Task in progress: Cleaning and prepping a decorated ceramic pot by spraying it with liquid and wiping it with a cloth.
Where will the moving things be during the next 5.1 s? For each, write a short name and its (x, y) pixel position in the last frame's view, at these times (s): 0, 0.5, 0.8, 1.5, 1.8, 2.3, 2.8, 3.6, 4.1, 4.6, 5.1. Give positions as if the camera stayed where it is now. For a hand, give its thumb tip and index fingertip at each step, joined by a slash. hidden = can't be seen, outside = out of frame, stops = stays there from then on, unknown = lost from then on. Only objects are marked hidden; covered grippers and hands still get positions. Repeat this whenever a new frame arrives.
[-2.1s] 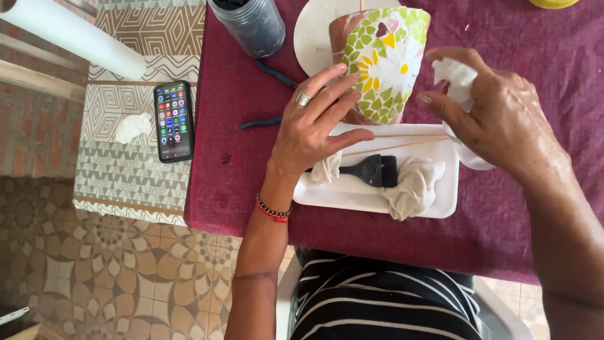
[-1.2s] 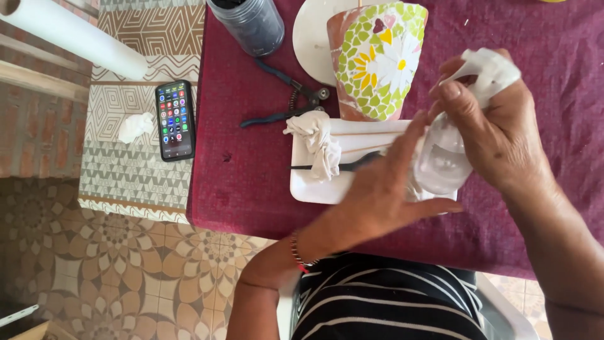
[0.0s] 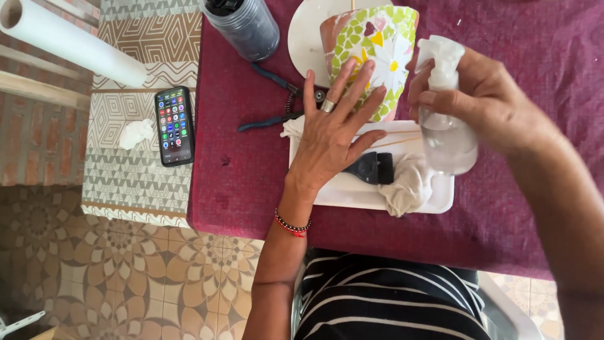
clear spray bottle: (445, 113) (451, 147) (422, 157) (450, 116) (459, 142) (459, 106) (446, 132) (442, 132) (458, 81) outside outside
white cloth rag: (294, 128) (294, 128) (294, 128) (294, 128) (294, 128) (294, 128) (313, 141) (323, 99) (320, 67) (360, 69) (409, 74)
left hand: (389, 131)/(387, 86) (322, 111)/(333, 73) (302, 112)/(296, 77) (320, 115)/(326, 82) (315, 113)/(322, 80) (328, 127)/(337, 94) (303, 147)/(316, 149) (284, 81)/(277, 64) (287, 67)/(292, 51) (328, 61)/(322, 30) (336, 38)/(320, 14)
right hand: (424, 98)/(415, 89) (418, 141)/(411, 125) (389, 153)/(395, 148) (418, 107)/(420, 87) (424, 136)/(420, 118) (431, 93)/(436, 77) (414, 119)/(409, 104) (398, 122)/(397, 98) (420, 73)/(435, 41) (481, 17)/outside (422, 65)/(434, 67)

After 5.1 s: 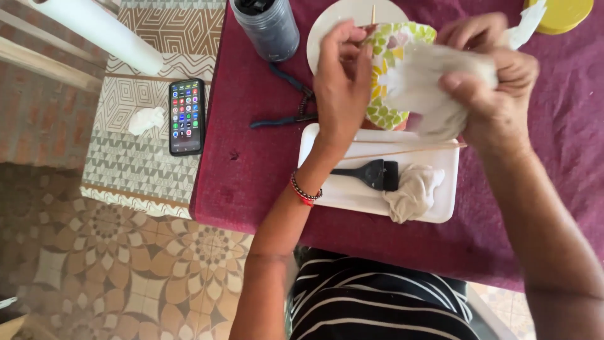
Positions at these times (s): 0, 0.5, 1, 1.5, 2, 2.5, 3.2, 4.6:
mosaic terracotta pot: (389, 71) (365, 67) (356, 57) (370, 64) (380, 59) (386, 57) (393, 62) (391, 60)
white cloth rag: (436, 87) (361, 19) (363, 19) (368, 23) (412, 56) (404, 65) (337, 153) (347, 164)
off-white cloth rag: (414, 193) (414, 193) (414, 193) (414, 193) (414, 193) (414, 193) hidden (398, 27)
left hand: (365, 49)/(352, 25) (392, 86)/(320, 9) (377, 76)/(313, 6) (390, 77)/(331, 3) (395, 78)/(369, 8) (393, 82)/(372, 15) (386, 97)/(378, 12) (410, 107)/(368, 27)
right hand: (446, 81)/(457, 84) (371, 30)/(375, 37) (386, 16)/(368, 34) (378, 31)/(373, 31) (419, 65)/(428, 45) (413, 73)/(416, 73) (362, 186)/(370, 164) (408, 23)/(408, 13)

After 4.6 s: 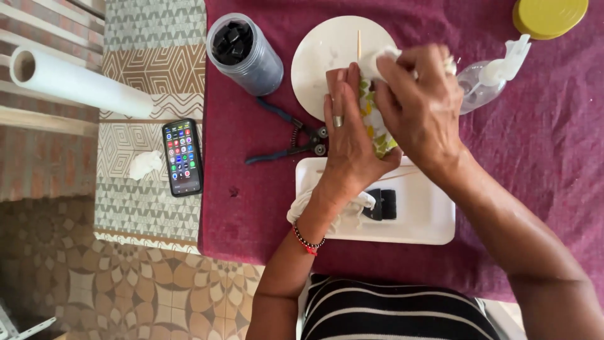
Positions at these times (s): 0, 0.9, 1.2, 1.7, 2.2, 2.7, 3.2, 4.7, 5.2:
mosaic terracotta pot: (373, 109) (369, 110) (373, 110) (371, 110) (381, 108) (361, 111) (353, 113) (348, 110) (348, 112)
off-white cloth rag: (379, 62) (367, 80) (389, 88) (384, 101) (413, 84) (393, 73) (381, 65) (383, 125) (388, 115)
left hand: (399, 144)/(344, 84) (415, 147)/(342, 87) (402, 138)/(340, 81) (391, 127)/(339, 87) (404, 137)/(345, 86) (387, 146)/(310, 86) (369, 148)/(307, 74) (366, 146)/(311, 83) (364, 148)/(310, 86)
right hand: (387, 71)/(385, 63) (364, 88)/(371, 81) (395, 104)/(396, 87) (386, 120)/(390, 101) (417, 96)/(418, 75) (400, 90)/(395, 69) (393, 82)/(387, 69) (388, 121)/(387, 125) (391, 102)/(401, 118)

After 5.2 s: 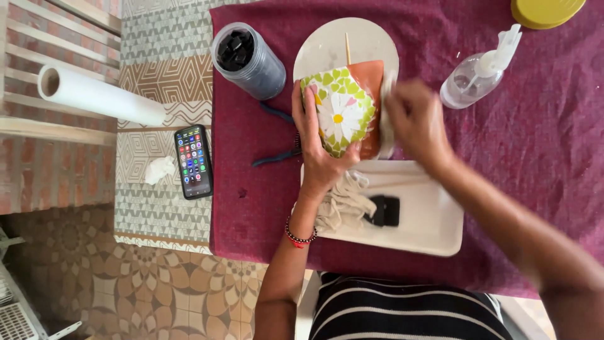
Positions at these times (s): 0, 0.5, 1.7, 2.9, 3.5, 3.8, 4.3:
off-white cloth rag: (387, 111) (385, 125) (381, 147) (382, 110) (381, 120) (378, 120) (377, 114)
left hand: (361, 143)/(304, 85) (362, 142)/(306, 87) (370, 141)/(314, 85) (355, 96)/(341, 63) stops
right hand: (387, 98)/(399, 113) (384, 130)/(386, 138) (381, 156)/(377, 148) (388, 112)/(384, 105) (381, 113)/(381, 113) (378, 121)/(374, 117) (374, 119)/(371, 116)

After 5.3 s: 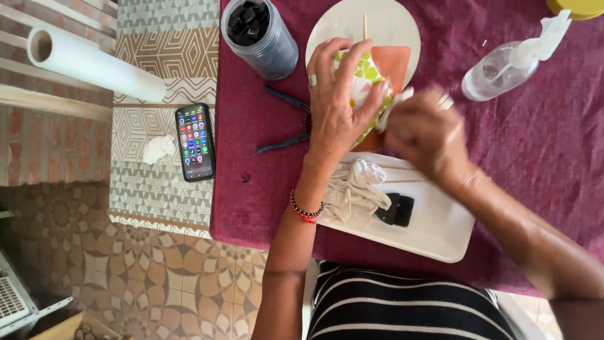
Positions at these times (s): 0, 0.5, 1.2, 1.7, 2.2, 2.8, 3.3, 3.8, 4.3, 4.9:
mosaic terracotta pot: (366, 93) (366, 94) (364, 94) (358, 93) (357, 91) (366, 95) (365, 94) (366, 95) (364, 102) (384, 106)
off-white cloth rag: (394, 109) (400, 111) (409, 109) (424, 96) (421, 111) (443, 78) (419, 86) (417, 80) (392, 57) (397, 98)
left hand: (385, 79)/(371, 46) (385, 79)/(373, 47) (387, 83)/(375, 50) (382, 77)/(369, 43) (383, 78)/(368, 46) (398, 82)/(386, 44) (371, 75)/(374, 45) (376, 77)/(378, 47) (351, 79)/(329, 29) (413, 100)/(383, 45)
right hand: (394, 123)/(399, 132) (389, 123)/(392, 127) (408, 109)/(409, 115) (410, 87)/(408, 83) (400, 110)/(401, 105) (424, 55)/(432, 46) (406, 99)/(404, 92) (406, 86)/(402, 80) (365, 101)/(354, 66) (389, 172)/(382, 159)

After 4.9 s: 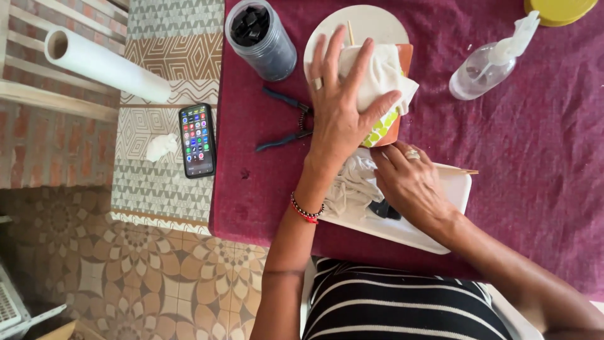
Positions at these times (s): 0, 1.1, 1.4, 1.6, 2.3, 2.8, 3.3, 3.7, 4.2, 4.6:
clear spray bottle: (488, 66) (488, 66) (488, 66) (488, 66) (561, 26) (556, 31) (486, 59) (463, 66) stops
mosaic terracotta pot: (377, 106) (371, 97) (371, 97) (371, 97) (371, 97) (371, 97) (371, 97) (371, 97) (383, 102) (379, 91)
off-white cloth rag: (379, 80) (547, 47) (547, 47) (547, 47) (547, 47) (547, 47) (547, 47) (547, 47) (360, 99) (339, 81)
white foam tray: (392, 201) (513, 163) (505, 168) stops
left hand: (400, 93)/(372, 43) (496, 243)/(533, 184) (494, 166)/(515, 118) (489, 176)/(510, 127) (505, 107)/(534, 56) (485, 119)/(510, 79) (406, 130)/(449, 95) (422, 115)/(438, 107) (361, 103)/(328, 43) (347, 100)/(300, 65)
right hand: (380, 166)/(374, 153) (581, 167)/(597, 146) (577, 146)/outside (569, 68)/(560, 58) (538, 44)/(553, 26) (512, 42)/(573, 11) (450, 77)/(501, 58) (436, 153)/(499, 101) (404, 149)/(399, 125) (352, 116)/(337, 85)

